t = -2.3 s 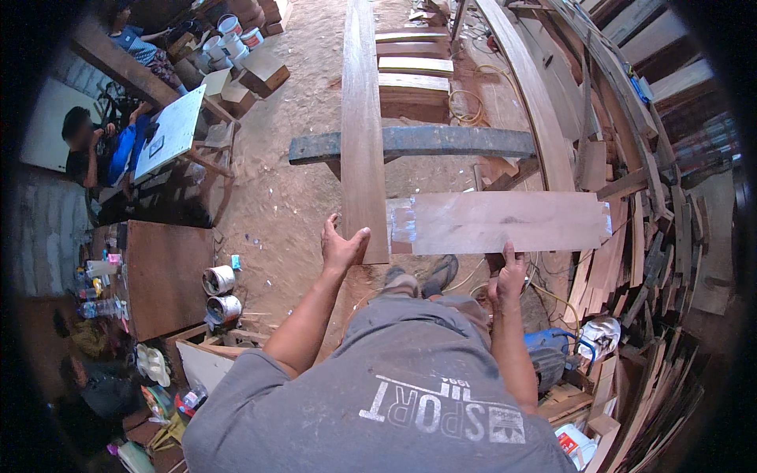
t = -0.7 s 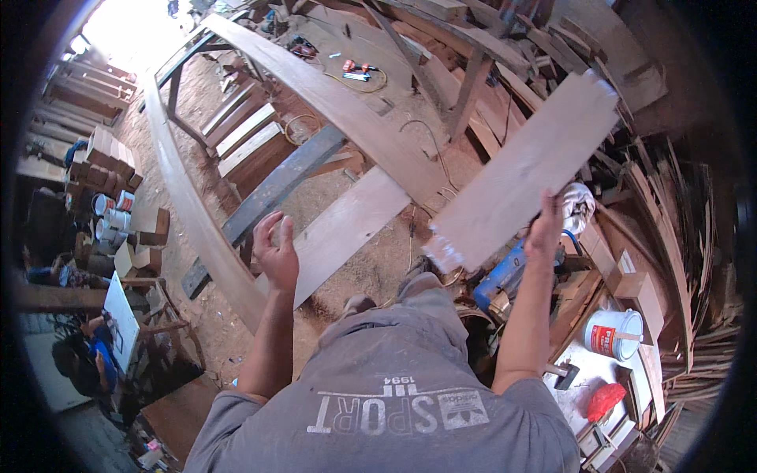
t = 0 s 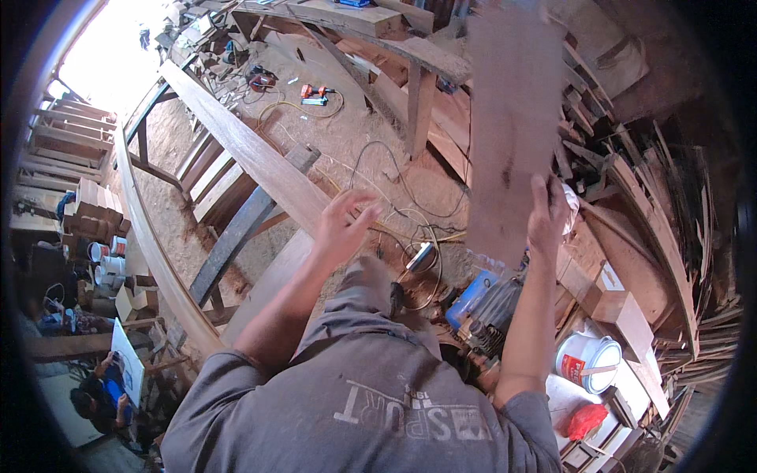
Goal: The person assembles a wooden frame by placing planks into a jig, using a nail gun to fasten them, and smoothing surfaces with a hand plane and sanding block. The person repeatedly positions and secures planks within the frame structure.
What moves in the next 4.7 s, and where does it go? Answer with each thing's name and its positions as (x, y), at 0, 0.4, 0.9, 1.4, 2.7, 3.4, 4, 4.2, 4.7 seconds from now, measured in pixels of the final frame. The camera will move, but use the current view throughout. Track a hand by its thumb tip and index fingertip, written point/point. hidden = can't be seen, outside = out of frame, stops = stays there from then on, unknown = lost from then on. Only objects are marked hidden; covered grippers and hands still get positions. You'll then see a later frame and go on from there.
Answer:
short wide wooden plank with tenon ends: (515, 130) (392, 103) (350, 102) (365, 60) (362, 87) (363, 62) (377, 63) (397, 73) (391, 46)
blue electric hand planer: hidden hidden hidden hidden (430, 81) (472, 97) (536, 155) (536, 159) (541, 172)
left hand: (375, 209)/(372, 196) (390, 141)/(390, 135) (342, 127)/(340, 118) (358, 75)/(354, 72) (355, 82)/(345, 89) (352, 56)/(346, 63) (355, 49)/(361, 60) (380, 63)/(392, 83) (378, 41)/(388, 52)
right hand: (538, 176)/(536, 169) (429, 95)/(429, 95) (476, 169)/(471, 164) (501, 203)/(496, 200) (444, 87)/(449, 79) (479, 98)/(481, 96) (544, 143)/(547, 149) (546, 142)/(545, 151) (550, 156)/(552, 167)

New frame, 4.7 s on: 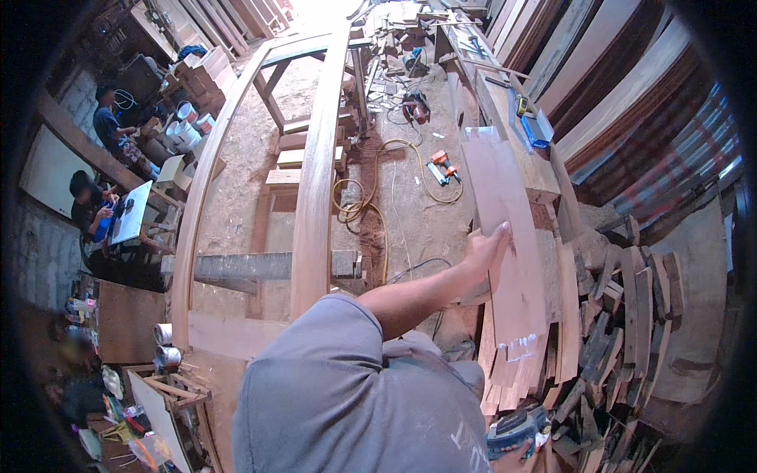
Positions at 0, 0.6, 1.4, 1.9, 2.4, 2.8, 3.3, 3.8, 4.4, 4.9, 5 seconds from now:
short wide wooden plank with tenon ends: (511, 236) (538, 211) (486, 254) (481, 262) (483, 269) (487, 270) (488, 271) (487, 269) (491, 271) (514, 265) (525, 253)
blue electric hand planer: (516, 430) (523, 425) (505, 413) (500, 394) hidden hidden hidden hidden hidden (496, 397) (496, 398)
left hand: (504, 223)/(504, 238) (543, 190)/(537, 194) (519, 234)/(498, 232) (512, 247)/(493, 243) (518, 256)/(498, 251) (518, 255)/(503, 251) (518, 255)/(503, 251) (521, 257)/(501, 252) (525, 258)/(505, 252) (532, 251)/(517, 247) (539, 238)/(526, 236)
right hand: (534, 429)/(530, 432) (533, 425)/(528, 430) (510, 415)/(507, 425) (495, 401)/(504, 402) unknown

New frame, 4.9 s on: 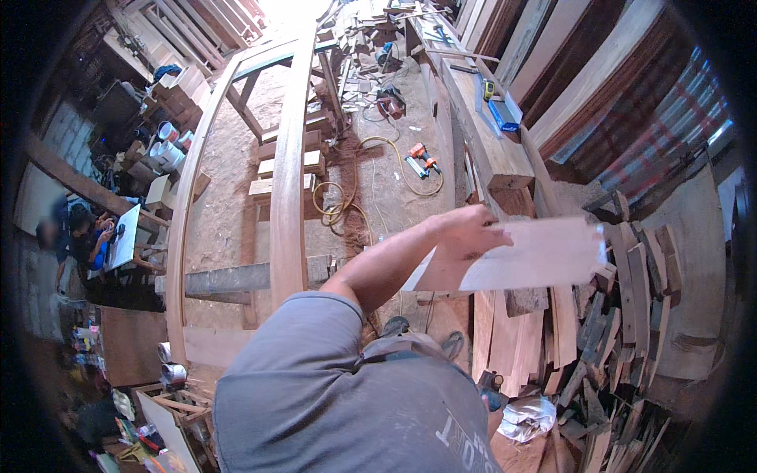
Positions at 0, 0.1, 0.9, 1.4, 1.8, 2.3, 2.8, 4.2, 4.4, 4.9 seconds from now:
short wide wooden plank with tenon ends: (491, 257) (500, 244) (472, 227) (471, 256) (470, 254) (474, 256) (482, 259) stops
blue electric hand planer: (491, 390) (490, 391) (484, 408) (531, 413) (549, 402) (544, 377) (547, 380) (542, 352) (562, 381) (545, 356)
left hand: (508, 241)/(493, 238) (513, 227)/(501, 226) (456, 194)/(458, 201) (451, 230)/(461, 232) (449, 226)/(454, 229) (453, 230)/(459, 231) (473, 237)/(472, 244) (475, 238)/(467, 245) stops
right hand: (484, 399)/(493, 398) (485, 399)/(494, 399) (481, 407)/(486, 414) (536, 423)/(530, 428) (552, 420)/(548, 422) (544, 399)/(551, 399) (549, 404)/(554, 403) (549, 367)/(553, 367) (567, 392)/(570, 392) (551, 369)/(555, 371)

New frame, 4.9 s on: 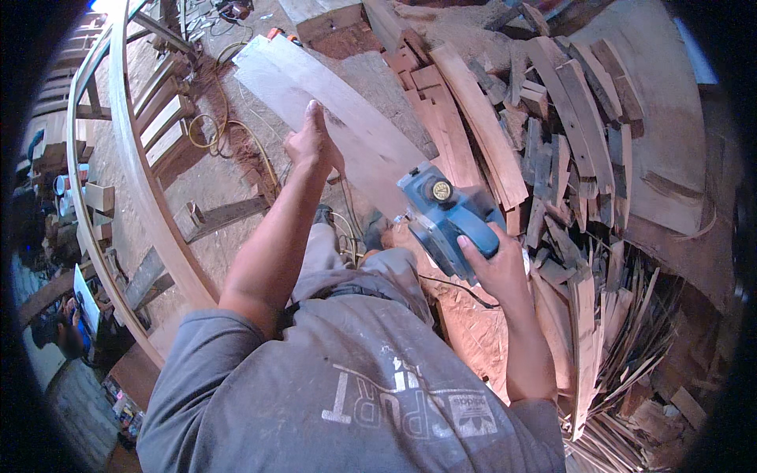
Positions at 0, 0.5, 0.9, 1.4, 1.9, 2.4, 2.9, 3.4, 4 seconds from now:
short wide wooden plank with tenon ends: (337, 118) (337, 117) (339, 119) (341, 115) (341, 107) (314, 131) (291, 126) (298, 97) (340, 123)
blue electric hand planer: (450, 221) (466, 223) (439, 239) (461, 228) (435, 198) (520, 279) (488, 286) (491, 288) (483, 288)
left hand: (315, 102)/(312, 114) (316, 97)/(314, 106) (317, 102)/(313, 111) (321, 96)/(318, 109) (318, 94)/(317, 109) (261, 109)/(302, 92) (207, 110)/(275, 60) (239, 86)/(272, 69) (287, 103)/(296, 101)
right hand: (461, 240)/(474, 238) (478, 244)/(490, 236) (443, 267)/(459, 263) (470, 248)/(481, 242) (445, 211)/(458, 206) (537, 293)/(531, 299) (506, 294)/(500, 302) (506, 292)/(500, 303) (494, 293)/(494, 295)

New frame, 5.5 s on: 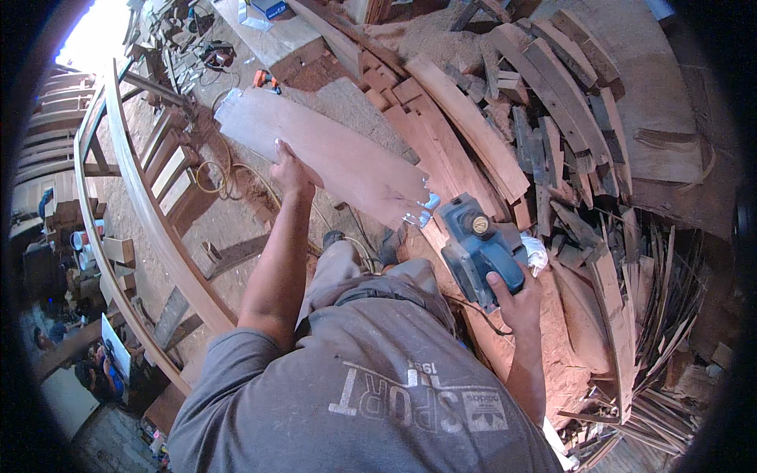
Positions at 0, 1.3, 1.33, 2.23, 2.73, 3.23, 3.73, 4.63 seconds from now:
blue electric hand planer: (480, 248) (423, 214) (431, 217) (420, 200) (466, 242) (403, 211) (460, 245) (489, 247)
left hand: (278, 139)/(291, 148) (285, 134)/(291, 141) (285, 134)/(291, 141) (290, 132)/(290, 144) (289, 132)/(289, 141) (287, 130)/(289, 138) (290, 132)/(291, 143) (267, 134)/(275, 137)
right hand: (490, 275)/(506, 264) (435, 227)/(453, 218) (445, 230)/(461, 222) (431, 208)/(447, 199) (479, 263)/(491, 256) (415, 227)/(433, 218) (472, 267)/(487, 260) (503, 250)/(509, 250)

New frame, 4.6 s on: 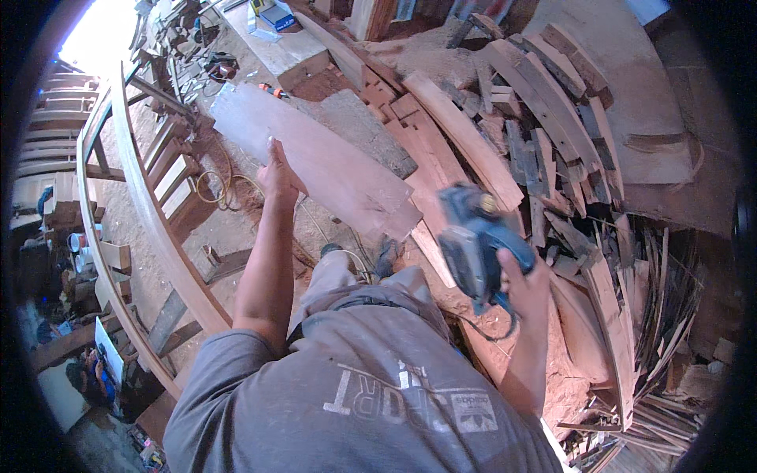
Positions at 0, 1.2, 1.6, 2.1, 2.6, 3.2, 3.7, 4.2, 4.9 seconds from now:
short wide wooden plank with tenon ends: (317, 160) (270, 169) (194, 221) (155, 285) (131, 290) (159, 242) (121, 211) (125, 177) (104, 147)
blue electric hand planer: (483, 242) (475, 252) (449, 221) (413, 119) (398, 114) (398, 114) hidden hidden hidden
left hand: (271, 140)/(278, 145) (236, 124)/(235, 136) (161, 190)/(163, 196) (111, 290)/(122, 270) (101, 289)/(122, 299) (143, 213)/(145, 237) (135, 194)/(129, 195) (130, 180)/(126, 165) (132, 208)/(128, 209)
right hand: (497, 248)/(503, 250) (479, 250)/(486, 259) (441, 217)/(455, 215) (414, 124)/(418, 114) (438, 88)/(447, 83) (216, 199)/(197, 188) (135, 139)/(146, 136) (132, 158)/(144, 156) (98, 139)/(110, 139)

